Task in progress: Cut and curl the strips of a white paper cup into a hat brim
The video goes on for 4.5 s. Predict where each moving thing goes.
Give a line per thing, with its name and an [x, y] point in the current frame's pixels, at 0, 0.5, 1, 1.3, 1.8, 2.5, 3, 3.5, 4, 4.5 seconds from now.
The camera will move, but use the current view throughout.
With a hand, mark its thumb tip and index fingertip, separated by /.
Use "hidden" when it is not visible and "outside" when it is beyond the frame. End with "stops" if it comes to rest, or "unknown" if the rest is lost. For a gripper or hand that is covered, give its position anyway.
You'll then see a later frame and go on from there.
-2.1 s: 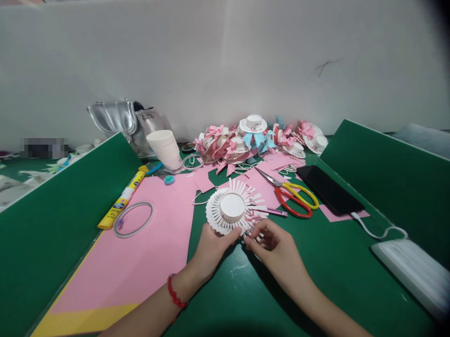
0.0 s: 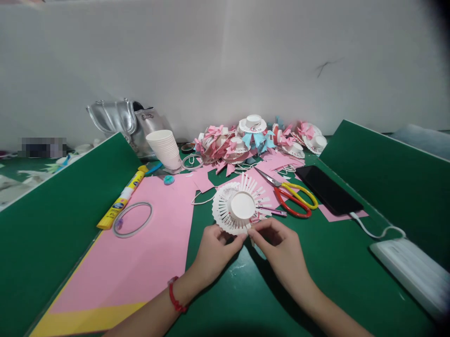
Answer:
left hand: [248, 233]/[248, 225] [242, 229]/[241, 242] [243, 228]/[240, 243] [242, 228]/[241, 242] [244, 229]/[246, 233] [241, 231]/[244, 232] [242, 232]/[244, 227] [243, 235]/[246, 228] stops
right hand: [249, 230]/[252, 234] [251, 231]/[255, 230] [248, 231]/[246, 229] [249, 232]/[243, 228] [247, 233]/[245, 231] [246, 234]/[249, 235] [249, 236]/[244, 239] [248, 237]/[249, 239] [247, 234]/[253, 238] [248, 233]/[258, 235]

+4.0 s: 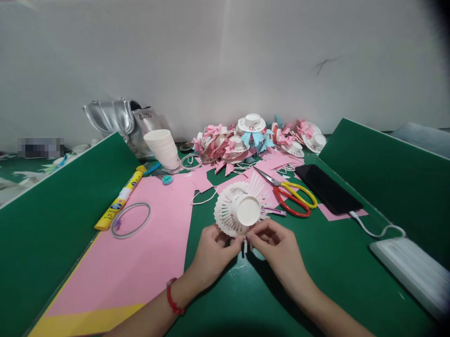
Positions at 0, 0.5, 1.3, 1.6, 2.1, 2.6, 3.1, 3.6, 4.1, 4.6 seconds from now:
white fringed paper cup hat: [244, 210] [243, 209] [239, 206] [241, 207] [233, 205] [233, 205] [234, 204] [233, 204] [231, 208] [231, 211]
left hand: [245, 236]/[246, 227] [247, 236]/[247, 226] [246, 232]/[246, 220] [248, 236]/[248, 225] [242, 227]/[242, 218] [242, 229]/[239, 224] [239, 228]/[234, 238] [244, 232]/[242, 235] [248, 231]/[241, 214] [247, 232]/[240, 224]
right hand: [245, 234]/[252, 239] [247, 233]/[257, 235] [250, 228]/[261, 206] [248, 230]/[260, 210] [248, 231]/[260, 228] [241, 237]/[248, 237] [243, 236]/[249, 238] [246, 232]/[251, 234] [249, 228]/[262, 227] [248, 229]/[263, 230]

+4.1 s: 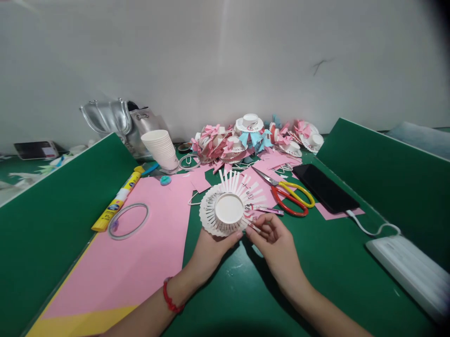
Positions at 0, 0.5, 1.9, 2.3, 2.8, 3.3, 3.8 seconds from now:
left hand: [245, 231]/[239, 214] [244, 232]/[238, 224] [242, 233]/[238, 238] [244, 234]/[240, 240] [245, 236]/[243, 228] stops
right hand: [246, 228]/[259, 227] [245, 229]/[260, 230] [244, 230]/[258, 217] [244, 231]/[258, 218] [244, 230]/[260, 218] [246, 228]/[258, 222] [240, 235]/[251, 223]

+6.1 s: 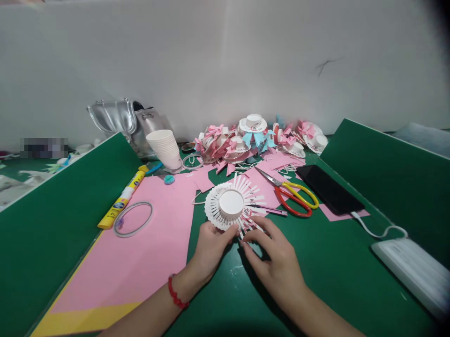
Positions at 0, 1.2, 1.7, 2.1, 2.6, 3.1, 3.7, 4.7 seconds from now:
white fringed paper cup hat: [231, 204] [242, 209] stops
left hand: [241, 224]/[240, 223] [244, 231]/[246, 230] [248, 236]/[248, 228] [246, 232]/[247, 227] [246, 233]/[247, 226] [248, 232]/[247, 237] [249, 232]/[249, 236] [247, 233]/[243, 241]
right hand: [249, 242]/[244, 242] [248, 230]/[251, 235] [250, 228]/[256, 233] [247, 232]/[255, 227] [250, 228]/[259, 221] [250, 229]/[256, 228] [250, 229]/[251, 230] [248, 232]/[249, 232]

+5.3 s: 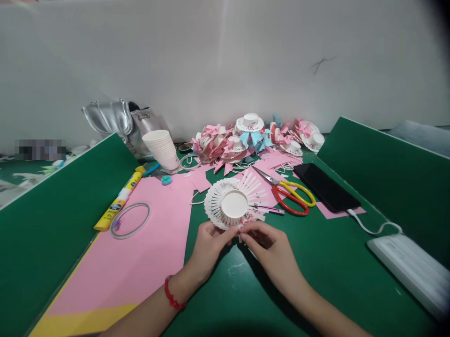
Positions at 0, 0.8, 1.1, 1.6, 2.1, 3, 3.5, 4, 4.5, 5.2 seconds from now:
left hand: [241, 227]/[238, 233] [242, 227]/[240, 231] [238, 225]/[234, 230] [238, 226]/[239, 219] [241, 230]/[242, 229] [243, 230]/[244, 222] [241, 228]/[241, 221] [244, 230]/[243, 223] [243, 227]/[241, 226] [239, 225]/[238, 226]
right hand: [242, 235]/[239, 235] [239, 239]/[239, 242] [247, 244]/[236, 239] [251, 235]/[244, 237] [247, 230]/[249, 236] [242, 233]/[252, 229] [246, 230]/[249, 230] [241, 235]/[246, 237] [243, 234]/[249, 238] [247, 241]/[242, 249]

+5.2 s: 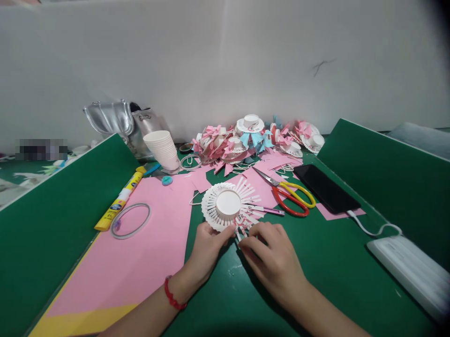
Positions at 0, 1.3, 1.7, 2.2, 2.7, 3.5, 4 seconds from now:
white fringed paper cup hat: [228, 205] [242, 207] [243, 209] [242, 210] [237, 206] [245, 210] [244, 208]
left hand: [239, 225]/[238, 226] [245, 238]/[246, 233] [246, 234]/[247, 229] [247, 236]/[247, 228] [243, 234]/[237, 240] [246, 234]/[245, 228] [247, 234]/[248, 229]
right hand: [247, 241]/[242, 250] [249, 228]/[253, 232] [248, 229]/[252, 233] [249, 228]/[251, 231] [249, 232]/[247, 234] [247, 231]/[251, 237] [247, 230]/[259, 230]

